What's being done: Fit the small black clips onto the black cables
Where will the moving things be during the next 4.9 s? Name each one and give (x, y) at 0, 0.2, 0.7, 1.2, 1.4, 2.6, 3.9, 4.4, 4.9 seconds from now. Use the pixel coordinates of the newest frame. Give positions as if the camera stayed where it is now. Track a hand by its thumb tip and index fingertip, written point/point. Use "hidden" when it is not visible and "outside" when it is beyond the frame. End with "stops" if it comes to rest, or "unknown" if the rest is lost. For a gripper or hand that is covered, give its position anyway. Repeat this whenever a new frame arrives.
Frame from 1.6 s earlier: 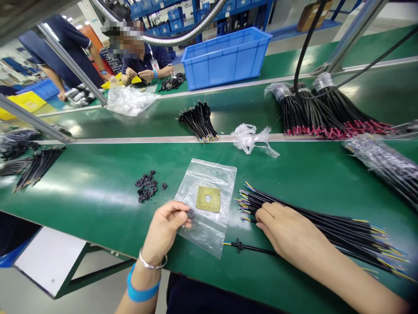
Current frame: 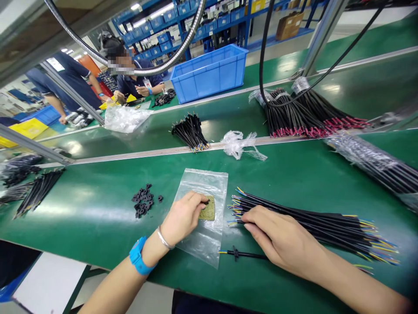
small black clip: (206, 202) (212, 208) (220, 226) (220, 228) (219, 229) (237, 250) (240, 241) (233, 236) (233, 236)
black cable with coloured wire ends: (308, 242) (308, 242) (302, 242) (304, 245) (303, 245) (310, 245) (309, 248) (290, 248) (290, 248)
small black clip: hidden hidden hidden hidden hidden hidden hidden (139, 212) (209, 214)
left hand: (201, 204)/(207, 202) (208, 212)/(211, 212) (217, 220)/(214, 230) (221, 228)/(215, 235) (223, 232)/(214, 237) (246, 263)/(239, 249) (161, 215)/(156, 206) (141, 212)/(139, 212) (204, 219)/(207, 219)
right hand: (250, 225)/(243, 223) (250, 225)/(242, 222) (253, 233)/(244, 231) (257, 245)/(242, 243) (256, 247)/(242, 244) (260, 256)/(253, 267) (250, 243)/(252, 250) (260, 227)/(262, 230) (258, 222)/(255, 226)

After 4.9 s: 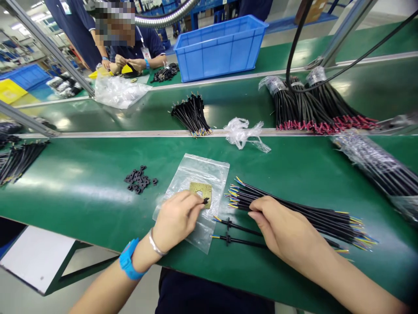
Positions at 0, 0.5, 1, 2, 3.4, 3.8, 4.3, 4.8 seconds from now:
small black clip: (206, 201) (211, 212) (216, 218) (232, 236) (233, 229) (233, 216) stops
black cable with coloured wire ends: (297, 225) (303, 239) (301, 236) (330, 244) (302, 254) (295, 243) (284, 242) (284, 242)
small black clip: hidden hidden hidden hidden hidden hidden (136, 190) (149, 196)
left hand: (200, 205)/(203, 205) (209, 212)/(206, 216) (216, 220)/(208, 222) (237, 247)/(225, 229) (221, 234)/(217, 201) (133, 191)/(130, 186) (141, 192)/(141, 188) (149, 196)/(148, 195)
right hand: (256, 212)/(252, 216) (250, 226)/(240, 223) (251, 227)/(241, 225) (261, 245)/(248, 240) (248, 231)/(243, 239) (243, 220)/(237, 217) (255, 211)/(256, 216) unknown

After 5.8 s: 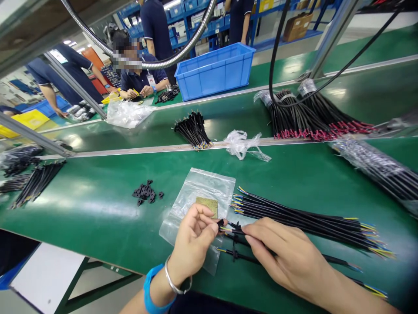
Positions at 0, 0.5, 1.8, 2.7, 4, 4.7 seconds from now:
small black clip: (220, 224) (228, 232) (238, 240) (235, 239) hidden hidden
black cable with coloured wire ends: (300, 257) (294, 250) (301, 261) (298, 261) hidden hidden
small black clip: hidden hidden hidden (207, 210) (223, 226) (227, 231)
left hand: (217, 223)/(210, 215) (232, 242)/(218, 218) (160, 203)/(157, 192) (201, 213)/(204, 213) (222, 223)/(217, 234) (230, 241)/(221, 234)
right hand: (254, 236)/(244, 234) (256, 244)/(247, 241) (246, 243)/(249, 249) (257, 223)/(254, 218) (254, 241)/(243, 235) (258, 239)/(249, 234)

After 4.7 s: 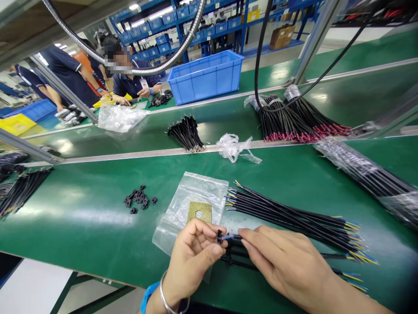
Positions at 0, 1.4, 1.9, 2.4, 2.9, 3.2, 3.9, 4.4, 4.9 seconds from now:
small black clip: (219, 236) (231, 240) (234, 244) (233, 229) (230, 228) stops
black cable with coloured wire ends: (291, 249) (290, 258) (290, 259) (291, 248) (284, 248) stops
small black clip: hidden hidden hidden hidden hidden (129, 219) (210, 223) (211, 226) (213, 226)
black cable with coloured wire ends: hidden hidden hidden hidden hidden hidden (296, 225) (288, 244) (289, 245)
left hand: (222, 247)/(213, 240) (213, 240)/(212, 221) (235, 250)/(239, 241) (183, 219)/(181, 199) (139, 214)/(137, 213) (137, 216)/(133, 217) (206, 223)/(212, 219) (206, 222)/(199, 215) (210, 224)/(201, 217)
right hand: (250, 243)/(241, 238) (245, 240)/(238, 244) (244, 242)/(242, 253) (241, 230)/(238, 233) (254, 212)/(249, 211) (260, 200)/(260, 198) (254, 211)/(251, 207) (247, 241)/(234, 236) (248, 242)/(235, 237)

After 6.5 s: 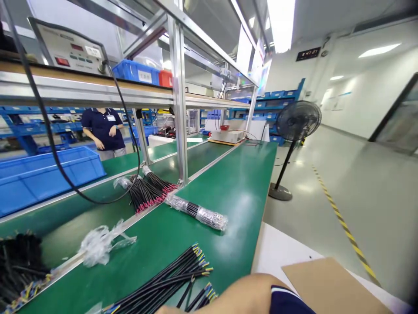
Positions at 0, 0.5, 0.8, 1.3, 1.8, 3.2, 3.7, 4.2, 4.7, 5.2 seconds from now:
black cable with coloured wire ends: hidden hidden hidden hidden hidden hidden outside outside (158, 308) outside

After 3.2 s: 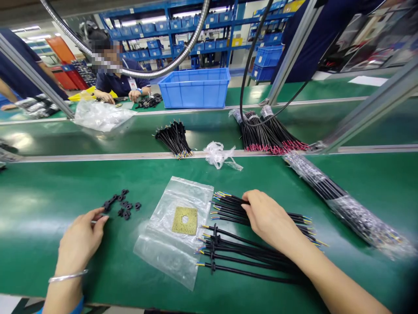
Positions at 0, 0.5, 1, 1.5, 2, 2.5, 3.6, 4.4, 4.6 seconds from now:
small black clip: hidden (167, 226) (188, 225) (195, 220) (198, 229) (207, 240) hidden (222, 246) (217, 246)
black cable with coloured wire ends: hidden (271, 242) (272, 237) (273, 227) (265, 244) (263, 249) (269, 256) stops
black cable with coloured wire ends: hidden (271, 245) (272, 240) (271, 234) (271, 260) (271, 260) (275, 264) (271, 260) (269, 259)
left hand: (105, 216)/(104, 214) (166, 220)/(167, 218) (189, 223)/(189, 222) (194, 224)/(192, 229) (196, 223)/(191, 235) (213, 251)/(199, 235) (232, 263)/(233, 252) (214, 257)/(220, 241) (211, 252)/(211, 228)
right hand: (246, 205)/(243, 205) (232, 230)/(226, 231) (232, 222)/(228, 227) (239, 217)/(232, 209) (234, 242)/(224, 239) (236, 249)/(225, 245) (241, 259)/(235, 273) (233, 250)/(228, 260) (229, 250)/(222, 256)

